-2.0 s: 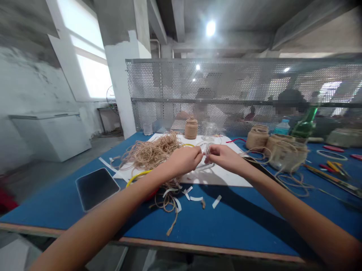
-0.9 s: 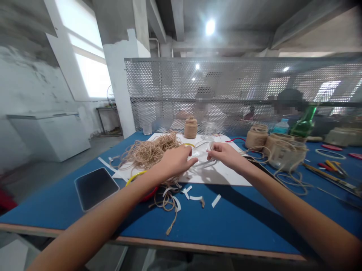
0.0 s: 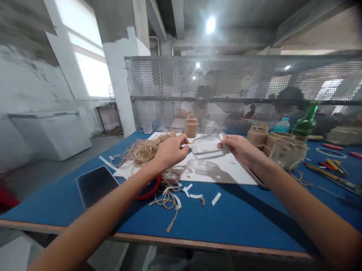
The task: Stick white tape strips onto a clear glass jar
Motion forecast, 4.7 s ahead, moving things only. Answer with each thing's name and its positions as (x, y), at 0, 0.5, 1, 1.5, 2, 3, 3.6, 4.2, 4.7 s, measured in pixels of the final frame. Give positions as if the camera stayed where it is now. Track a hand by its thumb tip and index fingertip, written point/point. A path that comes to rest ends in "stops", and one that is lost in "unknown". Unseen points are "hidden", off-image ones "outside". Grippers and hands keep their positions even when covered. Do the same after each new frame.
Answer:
clear glass jar: (209, 146) (210, 146) (210, 144) (210, 142) (207, 139) (211, 136) (211, 140) (211, 141) (217, 148)
roll of white tape: (188, 151) (188, 151) (185, 152) (183, 153) (180, 154) (181, 154) (181, 155) (181, 159) (181, 159)
left hand: (186, 147)/(187, 146) (186, 145)/(188, 145) (186, 146)/(187, 143) (187, 149)/(189, 142) (187, 145)/(191, 140) (183, 144)/(189, 137) (191, 142)/(187, 149) (192, 143)/(185, 153) (182, 149)/(186, 152)
right hand: (220, 142)/(222, 145) (225, 139)/(226, 142) (225, 140)/(227, 144) (225, 142)/(223, 141) (222, 143)/(220, 141) (227, 138)/(227, 137) (230, 138)/(230, 138) (230, 139)/(231, 141) (222, 148)/(227, 151)

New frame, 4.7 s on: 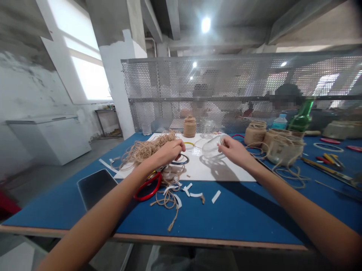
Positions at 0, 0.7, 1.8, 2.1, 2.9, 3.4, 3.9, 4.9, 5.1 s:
clear glass jar: (214, 147) (210, 155) (210, 154) (210, 154) (210, 154) (211, 157) (207, 156) stops
roll of white tape: (179, 159) (187, 156) (191, 161) (192, 163) (179, 158) (172, 158) (177, 159) (181, 166) (181, 166)
left hand: (181, 149)/(184, 151) (188, 155)/(194, 149) (197, 157)/(199, 151) (199, 157)/(196, 150) (188, 149)/(189, 153) (182, 147)/(182, 150) (187, 149)/(188, 152) (191, 155)/(192, 160) (192, 155)/(192, 159)
right hand: (219, 146)/(224, 149) (208, 150)/(205, 145) (205, 153)/(206, 156) (209, 151)/(210, 153) (218, 137)/(214, 140) (198, 145)/(207, 153) (214, 143)/(209, 153) (211, 150)/(210, 158) (211, 152)/(210, 158)

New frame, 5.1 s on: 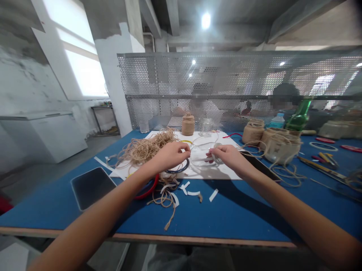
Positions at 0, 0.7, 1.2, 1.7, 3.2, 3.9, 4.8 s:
clear glass jar: (205, 155) (204, 152) (205, 148) (207, 147) (206, 145) (204, 144) (211, 143)
roll of white tape: (178, 165) (178, 161) (178, 159) (182, 148) (181, 158) (179, 162) (184, 165)
left hand: (189, 153)/(190, 158) (188, 154)/(187, 151) (183, 148)/(183, 146) (183, 145)/(182, 145) (184, 151)/(186, 145) (183, 151)/(183, 147) (191, 143)/(188, 157)
right hand: (209, 150)/(208, 157) (210, 149)/(206, 155) (215, 144)/(210, 150) (220, 142)/(216, 145) (220, 147)/(214, 150) (220, 145)/(214, 147) (228, 139)/(224, 138)

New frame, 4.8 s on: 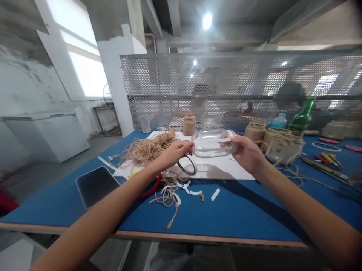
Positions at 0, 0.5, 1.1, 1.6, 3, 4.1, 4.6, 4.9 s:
clear glass jar: (213, 143) (213, 146) (215, 147) (216, 156) stops
roll of white tape: (187, 164) (187, 168) (185, 166) (185, 158) (199, 157) (196, 152) stops
left hand: (194, 143)/(191, 157) (195, 148)/(191, 158) (196, 153)/(191, 161) (189, 144)/(191, 148) (197, 159)/(199, 165) (203, 165)/(202, 163) stops
right hand: (230, 139)/(226, 138) (230, 139)/(226, 139) (232, 140)/(227, 144) (219, 151)/(222, 151) (211, 156)/(210, 155) (214, 154)/(214, 155) stops

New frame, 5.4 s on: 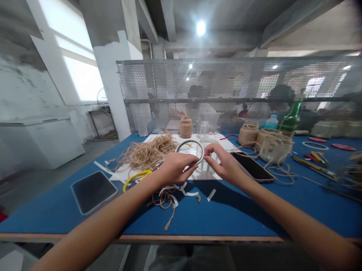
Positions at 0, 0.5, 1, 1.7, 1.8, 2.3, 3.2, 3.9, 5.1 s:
roll of white tape: (190, 153) (189, 153) (189, 152) (186, 150) (185, 150) (190, 162) (179, 160) (177, 170) (186, 179)
left hand: (196, 167)/(197, 165) (196, 166)/(197, 164) (195, 164)/(195, 161) (193, 162)/(193, 159) (192, 162)/(192, 159) (194, 157)/(192, 164) (185, 146)/(184, 150) (188, 152)/(186, 154) (195, 161)/(195, 163)
right hand: (206, 156)/(206, 157) (207, 155)/(206, 155) (209, 158)/(210, 161) (207, 160)/(209, 162) (206, 160)/(208, 161) (209, 153)/(212, 156) (207, 144)/(204, 147) (210, 146)/(211, 154) (213, 153)/(214, 164)

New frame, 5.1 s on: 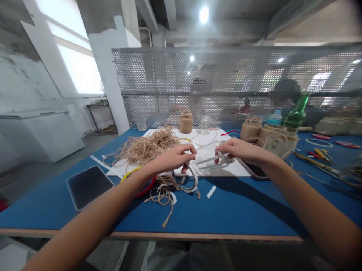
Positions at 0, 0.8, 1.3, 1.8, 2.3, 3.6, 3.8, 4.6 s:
clear glass jar: (212, 156) (212, 156) (213, 155) (213, 156) (213, 156) (210, 149) (210, 148) (211, 143)
roll of white tape: (185, 177) (185, 177) (186, 175) (186, 174) (186, 174) (181, 158) (179, 154) (181, 142)
left hand: (195, 157)/(195, 160) (196, 156)/(195, 159) (197, 156)/(196, 159) (197, 156)/(197, 158) (197, 157)/(196, 160) (188, 148)/(188, 151) (186, 145)/(185, 146) (182, 138)/(184, 138)
right hand: (215, 149)/(216, 162) (214, 144)/(216, 160) (217, 138)/(217, 160) (217, 139)/(217, 161) (216, 142)/(216, 160) (219, 144)/(213, 150) (220, 142)/(213, 147) (227, 138)/(223, 142)

